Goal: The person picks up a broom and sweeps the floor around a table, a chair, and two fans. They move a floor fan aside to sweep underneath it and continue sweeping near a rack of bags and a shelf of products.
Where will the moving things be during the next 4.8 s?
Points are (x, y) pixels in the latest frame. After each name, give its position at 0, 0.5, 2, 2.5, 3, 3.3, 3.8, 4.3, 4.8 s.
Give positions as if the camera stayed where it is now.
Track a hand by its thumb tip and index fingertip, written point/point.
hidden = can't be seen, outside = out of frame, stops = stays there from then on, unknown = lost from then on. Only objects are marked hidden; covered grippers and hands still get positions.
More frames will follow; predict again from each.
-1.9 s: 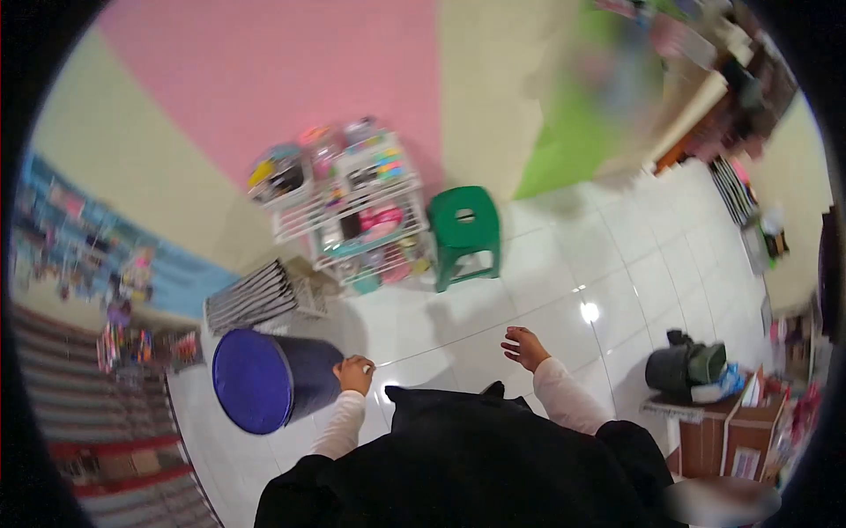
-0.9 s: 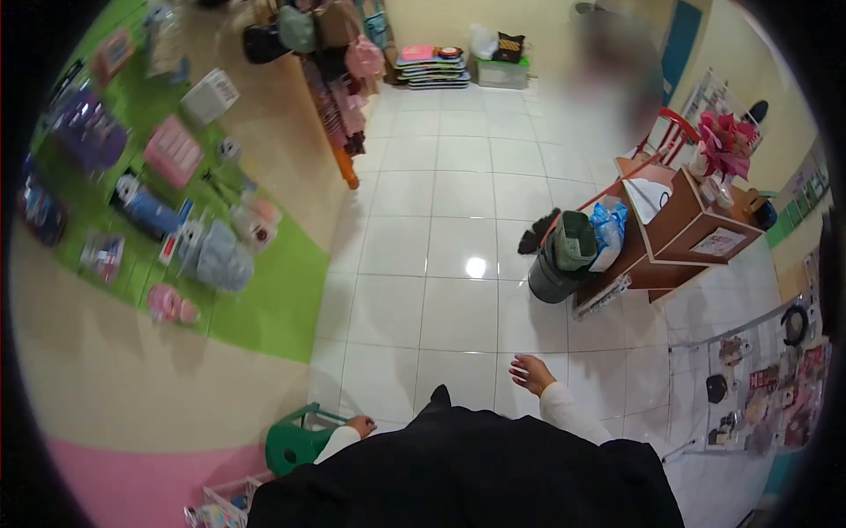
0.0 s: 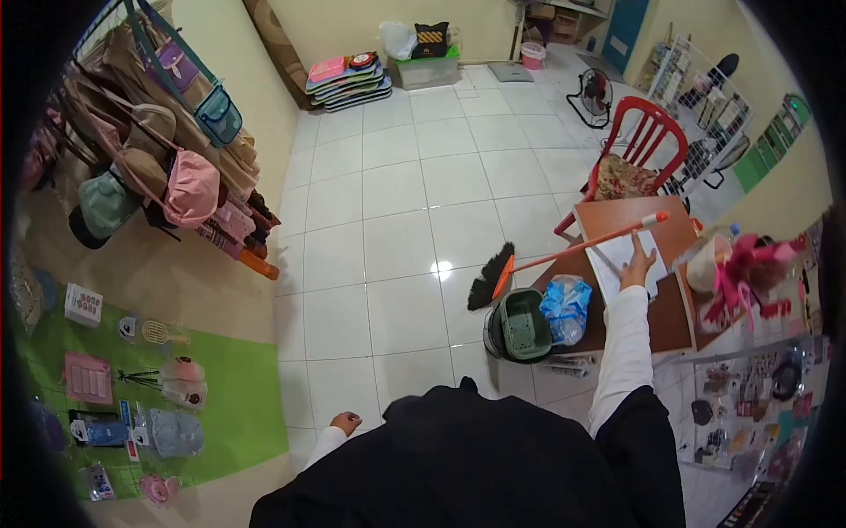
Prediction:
orange-handled broom with black bristles: (571, 249) (553, 232) (514, 121) (546, 75) (579, 53) (573, 72) (536, 89) (545, 51) (532, 59)
left hand: (362, 421)/(357, 420) (362, 333)/(357, 332) (517, 87)/(517, 91) (541, 46)/(538, 49) (571, 29)/(571, 29) (572, 51)/(569, 52) (541, 61)/(538, 63) (560, 25)/(557, 26) (530, 38)/(527, 39)
right hand: (632, 233)/(652, 247) (604, 168)/(599, 177) (547, 22)/(553, 28) outside outside (563, 21)/(565, 20) (553, 27)/(554, 27) outside (529, 12)/(529, 11)

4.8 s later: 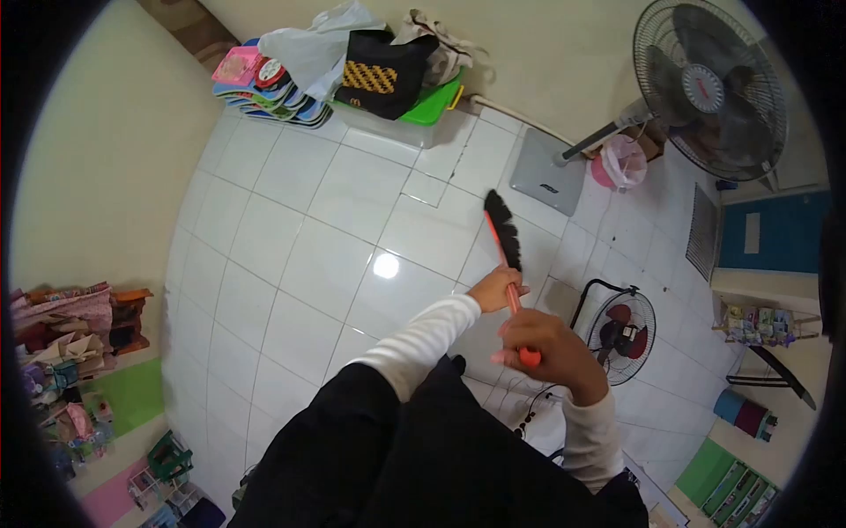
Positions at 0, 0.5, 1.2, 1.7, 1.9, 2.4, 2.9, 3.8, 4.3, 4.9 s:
orange-handled broom with black bristles: (512, 293) (350, 329) (583, 74) (542, 106) (508, 128) (419, 102) (304, 181) (220, 292) (215, 344) (366, 387)
left hand: (522, 294)/(512, 289) (364, 327)/(358, 329) (592, 122)/(576, 120) (546, 135)/(536, 137) (511, 159)/(497, 168) (452, 123)/(433, 132) (347, 182)/(341, 195) (263, 270)/(266, 281) (240, 320)/(243, 332) (382, 356)/(393, 360)
right hand: (498, 365)/(515, 350) (370, 358)/(375, 353) (701, 5)/(709, 56) (582, 86)/(589, 97) (561, 88)/(561, 95) (490, 17)/(498, 38) (278, 163)/(281, 158) (178, 305)/(175, 299) (196, 336)/(194, 330) (297, 405)/(301, 391)

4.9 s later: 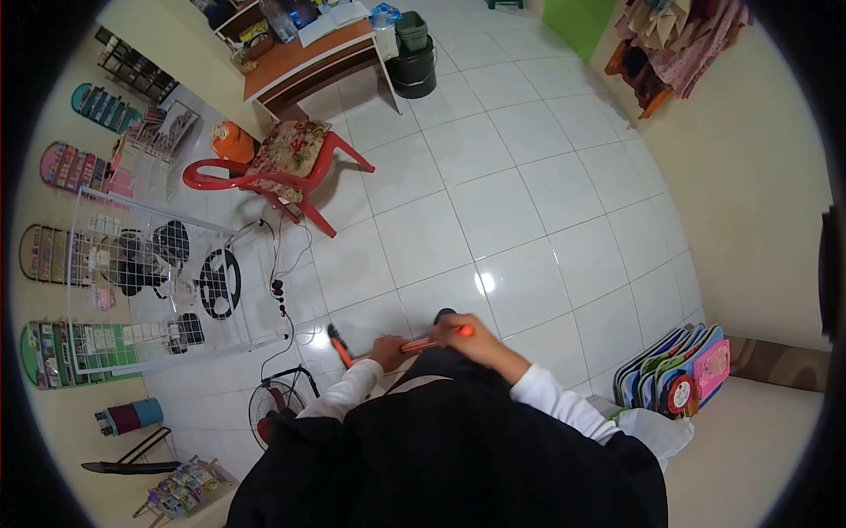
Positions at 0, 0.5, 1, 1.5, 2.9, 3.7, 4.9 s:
orange-handled broom with black bristles: (410, 347) (442, 232) (342, 182) (374, 157) (450, 76) (457, 88) (483, 99)
left hand: (421, 349)/(411, 348) (470, 241)/(460, 243) (377, 214)/(365, 223) (403, 184)/(397, 189) (477, 101)/(469, 108) (479, 116)/(473, 121) (500, 132)/(490, 138)
right hand: (441, 330)/(448, 340) (430, 277)/(448, 273) (342, 115)/(366, 127) (358, 122)/(364, 123) (438, 68)/(449, 65) (451, 82)/(457, 79) (482, 70)/(496, 61)

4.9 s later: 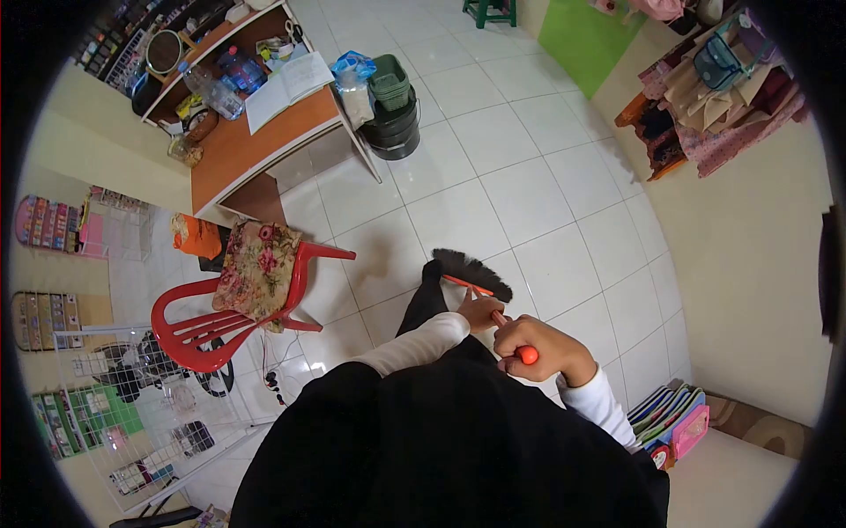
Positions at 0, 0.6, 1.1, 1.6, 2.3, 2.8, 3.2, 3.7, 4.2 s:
orange-handled broom with black bristles: (496, 315) (470, 236) (419, 250) (451, 196) (374, 180) (367, 208) stops
left hand: (508, 319)/(495, 316) (505, 259)/(486, 263) (448, 284)/(435, 285) (487, 227)/(472, 230) (347, 155)/(346, 173) (313, 172)/(304, 186) (310, 169)/(304, 183) (319, 167)/(317, 181) (314, 169)/(309, 183)
right hand: (506, 366)/(528, 352) (451, 263)/(479, 259) (379, 241)/(389, 240) (407, 218)/(429, 201) (440, 285)/(446, 282) (429, 280)/(439, 271) (432, 279)/(436, 269) (437, 273)/(439, 275) (437, 271)/(436, 275)

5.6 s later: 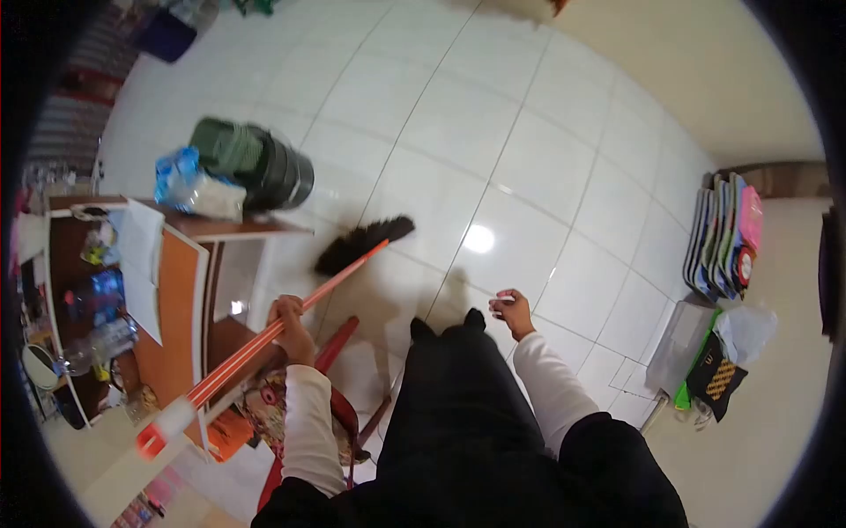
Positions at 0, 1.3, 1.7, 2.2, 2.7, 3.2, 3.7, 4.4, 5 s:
orange-handled broom with black bristles: (275, 329) (658, 519) outside (674, 526) outside outside outside outside outside
small scrap of litter: (502, 300) hidden outside outside outside hidden hidden hidden hidden
left hand: (282, 298)/(294, 315) (652, 524)/(640, 523) outside outside outside outside outside outside outside
right hand: (492, 301)/(498, 295) outside outside outside outside outside outside outside outside

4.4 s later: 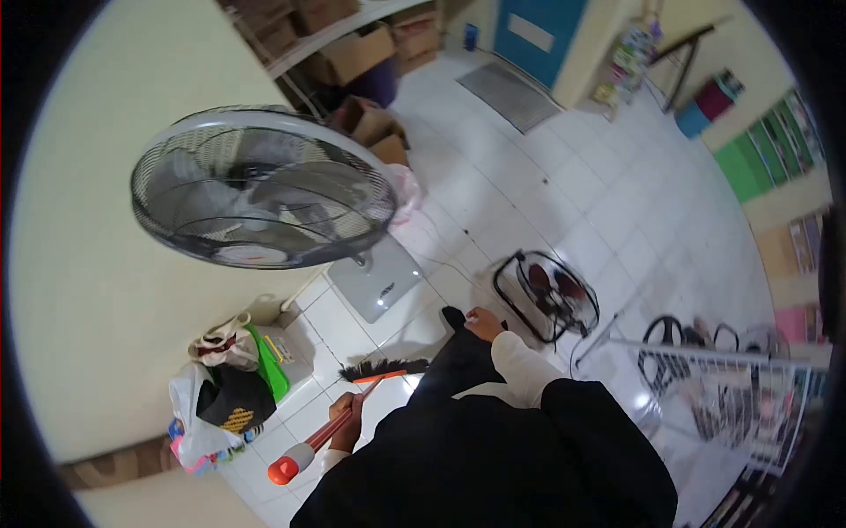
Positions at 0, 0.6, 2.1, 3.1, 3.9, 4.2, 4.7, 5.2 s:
orange-handled broom with black bristles: (340, 418) (405, 405) (483, 329) (486, 333) (487, 329) (488, 324) (485, 316) (499, 275)
black floor fan with red blades: (553, 293) (553, 293) (553, 293) (553, 293) (557, 286) (570, 263) (583, 208) (581, 209)
left hand: (360, 393)/(356, 409) (426, 386)/(418, 397) (492, 334)/(487, 338) (497, 336)/(491, 341) (499, 331)/(492, 335) (501, 325)/(493, 331) (496, 319)/(490, 325) (506, 279)/(503, 285)
right hand: (465, 322)/(470, 313) (566, 328)/(566, 330) (556, 312)/(556, 312) (560, 310)/(557, 308) (562, 297)/(566, 302) (582, 257)/(585, 264) (584, 207)/(585, 209) (581, 198)/(582, 201)

